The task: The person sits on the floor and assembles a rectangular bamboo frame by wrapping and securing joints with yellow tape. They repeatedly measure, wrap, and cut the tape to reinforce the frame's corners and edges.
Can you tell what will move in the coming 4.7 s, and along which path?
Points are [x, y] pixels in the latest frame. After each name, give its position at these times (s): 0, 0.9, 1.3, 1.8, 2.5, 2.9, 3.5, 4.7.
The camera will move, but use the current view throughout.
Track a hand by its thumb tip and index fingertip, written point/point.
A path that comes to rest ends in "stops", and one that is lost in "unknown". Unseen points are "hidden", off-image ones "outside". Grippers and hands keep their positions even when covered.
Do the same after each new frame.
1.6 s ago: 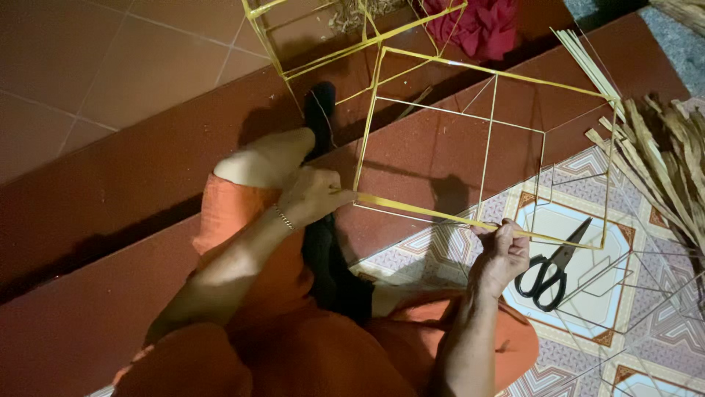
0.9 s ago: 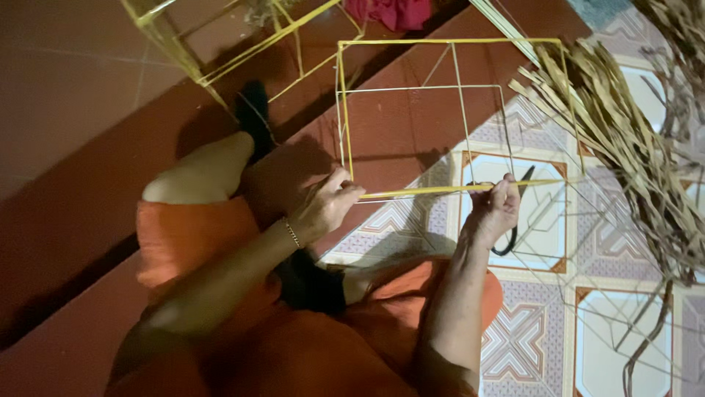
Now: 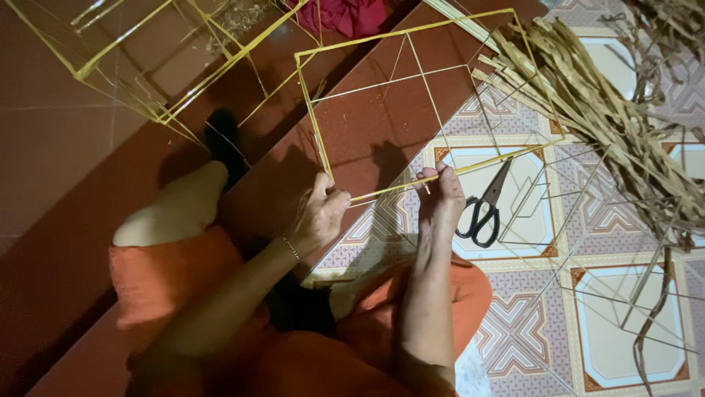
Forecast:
rectangular frame partly wrapped in yellow tape: [424, 112] [424, 106] [419, 101] [413, 115] [403, 116] [407, 116] [406, 115] [417, 114]
left hand: [343, 201]/[342, 205] [349, 202]/[349, 197] [352, 204]/[349, 200] [317, 191]/[307, 190] [315, 192]/[301, 194] [315, 190]/[300, 193] [315, 189]/[294, 194] [317, 199]/[316, 205]
right hand: [450, 169]/[441, 166] [364, 193]/[352, 189] [460, 162]/[438, 159] [415, 180]/[396, 192] [482, 165]/[465, 163] [543, 162]/[527, 158] [452, 172]/[437, 171] [447, 173]/[434, 164]

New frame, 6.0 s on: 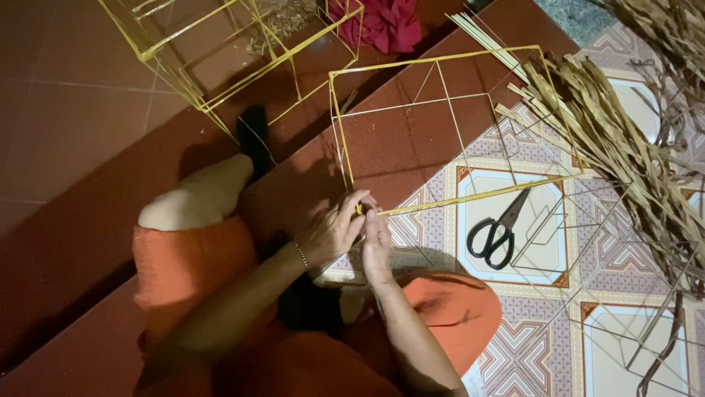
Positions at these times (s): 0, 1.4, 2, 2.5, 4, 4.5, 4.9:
rectangular frame partly wrapped in yellow tape: [449, 132] [438, 141] [478, 58] [494, 90] [489, 95] [485, 89] [490, 87]
roll of yellow tape: hidden [347, 236] [453, 139] [499, 153] hidden [342, 83] [352, 85]
left hand: [360, 219]/[362, 189] [355, 215]/[346, 225] [417, 135]/[434, 133] [511, 129]/[515, 133] [411, 103]/[418, 100] [420, 111]/[418, 107] [419, 116]/[422, 110]
right hand: [371, 212]/[363, 199] [355, 203]/[363, 206] [572, 90]/[549, 102] [609, 152]/[580, 146] [596, 154]/[581, 159] [545, 142]/[556, 133] [567, 123]/[577, 108]

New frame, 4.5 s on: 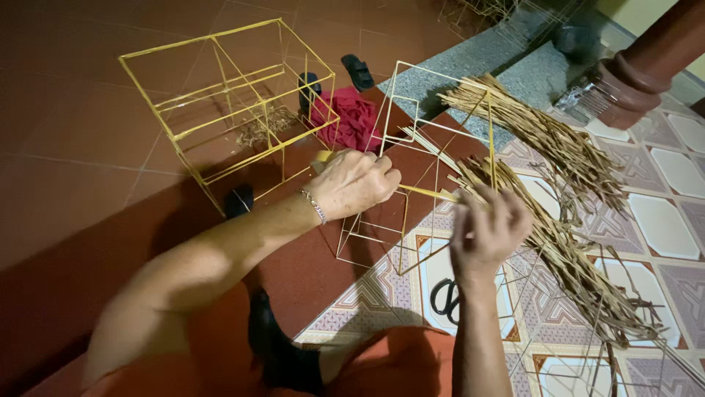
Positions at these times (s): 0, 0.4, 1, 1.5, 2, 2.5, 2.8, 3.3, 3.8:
left hand: [378, 181]/[376, 179] [377, 185]/[379, 181] [399, 190]/[396, 194] [403, 195]/[400, 200] [411, 200]/[407, 198] [412, 196]/[414, 188] [406, 195]/[395, 194] [409, 196]/[393, 193] [412, 198]/[397, 195]
right hand: [458, 200]/[463, 194] [469, 189]/[471, 179] [491, 210]/[510, 199] [515, 183]/[489, 170] [519, 188]/[496, 188] [465, 193]/[459, 186] [446, 192]/[442, 184] [450, 194]/[438, 195] [509, 183]/[512, 186]

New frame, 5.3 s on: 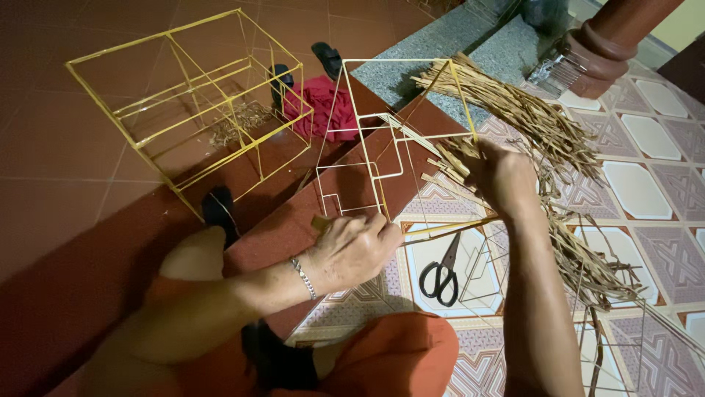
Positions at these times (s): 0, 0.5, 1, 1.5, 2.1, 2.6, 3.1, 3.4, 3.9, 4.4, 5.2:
rectangular frame partly wrapped in yellow tape: [402, 149] [396, 140] [380, 140] [382, 144] [374, 142] [373, 153] [380, 166] [382, 170] [371, 168] stops
roll of yellow tape: [325, 225] [337, 220] [349, 215] [360, 211] [391, 216] [414, 206] [347, 178] [309, 163] [252, 141] [250, 145] [246, 143]
left hand: [385, 239]/[382, 236] [395, 194]/[378, 199] [399, 198]/[399, 154] [359, 238]/[350, 217] [394, 248]/[387, 242] [419, 228]/[411, 214] [365, 189]/[351, 192] [301, 142]/[292, 155] [295, 144]/[248, 121] [282, 140]/[247, 137] [278, 135]/[270, 131]
right hand: [466, 158]/[475, 146] [489, 166]/[488, 158] [412, 193]/[401, 188] [414, 181]/[405, 189] [444, 185]/[434, 196] [452, 206]/[450, 213] [463, 207]/[462, 217] [468, 208]/[468, 219] stops

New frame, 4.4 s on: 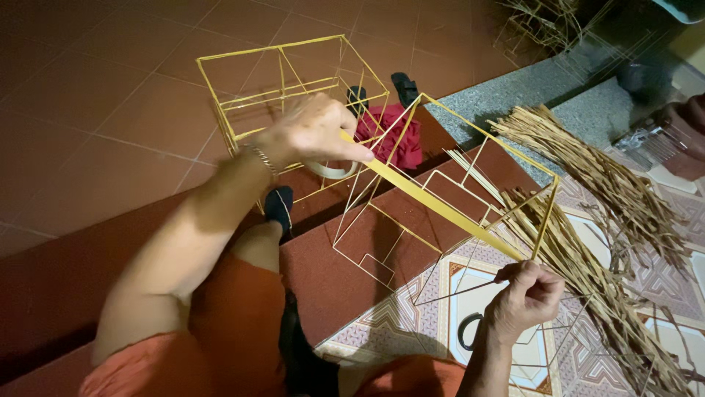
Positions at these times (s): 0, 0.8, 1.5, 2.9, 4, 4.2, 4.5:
left hand: [363, 159]/[331, 150] [360, 153]/[352, 148] [367, 155]/[372, 163] [383, 223]/[372, 222] [385, 230]/[374, 222] stops
right hand: [532, 262]/[528, 274] [531, 265]/[527, 276] [538, 266]/[534, 277] [456, 210]/[444, 209] [468, 210]/[465, 209] [467, 207]/[461, 210] [497, 207]/[481, 209]

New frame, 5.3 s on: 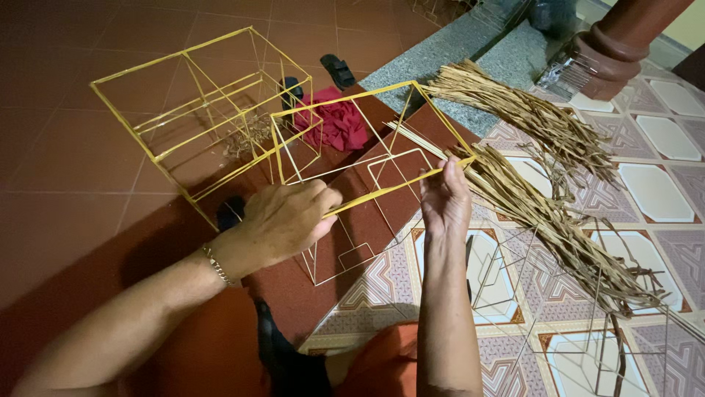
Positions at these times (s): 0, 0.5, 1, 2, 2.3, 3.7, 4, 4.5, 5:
left hand: [332, 218]/[330, 204] [333, 215]/[320, 216] [329, 216]/[316, 218] [334, 218]/[328, 220] [337, 219]/[326, 221] [337, 219]/[329, 214] [334, 226]/[315, 223] stops
right hand: [448, 163]/[450, 159] [453, 159]/[452, 163] [451, 159]/[453, 159] [402, 189]/[394, 187] [384, 195]/[370, 185] [365, 196]/[339, 194] [386, 195]/[360, 185] [398, 190]/[383, 189] [393, 186]/[384, 189]

